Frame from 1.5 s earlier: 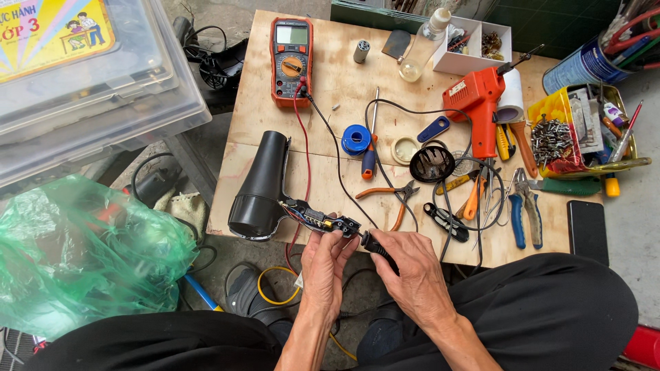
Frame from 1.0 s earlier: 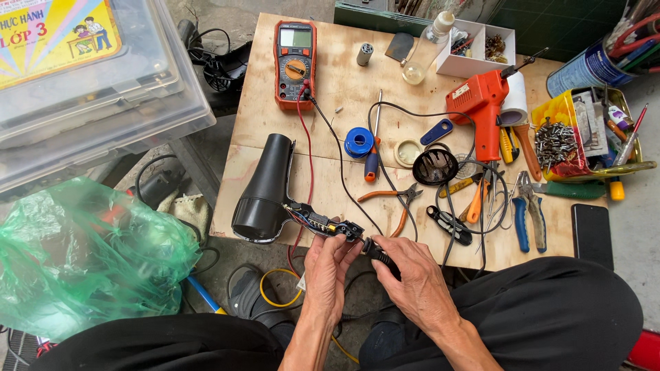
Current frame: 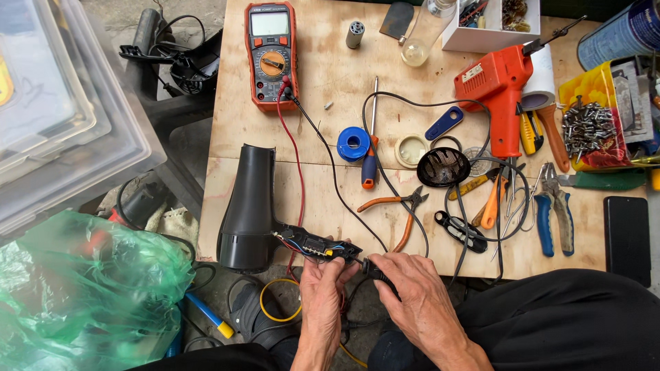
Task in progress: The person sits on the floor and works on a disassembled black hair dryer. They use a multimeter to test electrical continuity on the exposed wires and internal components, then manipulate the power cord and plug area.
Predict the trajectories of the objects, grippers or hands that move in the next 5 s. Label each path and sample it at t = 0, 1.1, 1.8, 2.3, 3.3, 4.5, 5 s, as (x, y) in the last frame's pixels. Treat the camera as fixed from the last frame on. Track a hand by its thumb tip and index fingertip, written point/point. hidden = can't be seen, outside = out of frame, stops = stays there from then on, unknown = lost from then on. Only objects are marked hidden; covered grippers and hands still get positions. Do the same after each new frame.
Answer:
left hand: (340, 258)/(333, 246) (344, 248)/(339, 240) (343, 246)/(334, 241) (344, 247)/(336, 239) (344, 245)/(336, 239) (343, 245)/(336, 241) (335, 249)/(336, 237)
right hand: (376, 286)/(371, 254) (366, 283)/(368, 259) (360, 275)/(362, 257) (370, 289)/(387, 257) (360, 275)/(366, 263) (362, 277)/(365, 259) (363, 271)/(370, 252)

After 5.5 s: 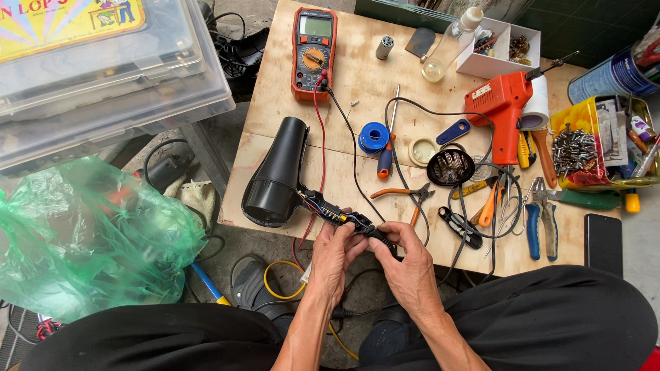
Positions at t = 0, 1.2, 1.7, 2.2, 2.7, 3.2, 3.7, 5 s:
left hand: (352, 224)/(351, 213) (356, 221)/(353, 216) (352, 221)/(354, 219) (351, 219)/(354, 217) (351, 224)/(352, 214) (352, 222)/(354, 222) (350, 223)/(346, 233) (362, 219)/(350, 238)
right hand: (374, 242)/(379, 230) (369, 249)/(369, 233) (366, 240)/(369, 232) (361, 238)/(375, 227) (364, 235)/(369, 220) (363, 247)/(379, 214) (369, 250)/(372, 236) (364, 248)/(376, 231)

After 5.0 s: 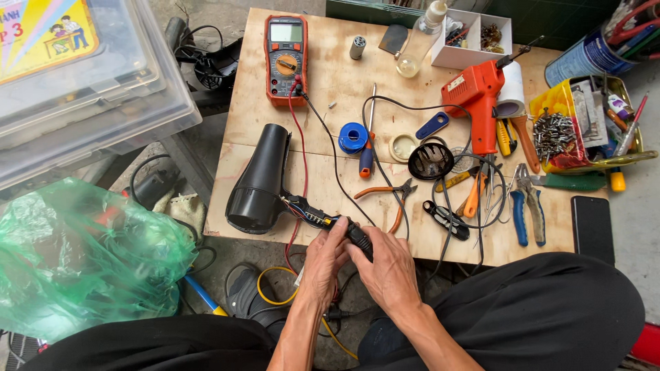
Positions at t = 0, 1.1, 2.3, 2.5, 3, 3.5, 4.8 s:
black power cord with ribbed strain relief: (363, 243) (363, 238) (362, 237) (360, 237) (361, 240) (358, 236) (352, 235)
left hand: (343, 220)/(334, 240) (338, 222)/(351, 223) (348, 222)/(348, 224) (347, 222)/(348, 224) (335, 222)/(349, 218) (338, 226)/(350, 219) (333, 225)/(339, 213)
right hand: (350, 248)/(361, 231) (346, 239)/(357, 248) (358, 251)/(353, 251) (356, 252)/(354, 255) (350, 229)/(346, 231) (345, 235)/(348, 235) (339, 239)/(349, 223)

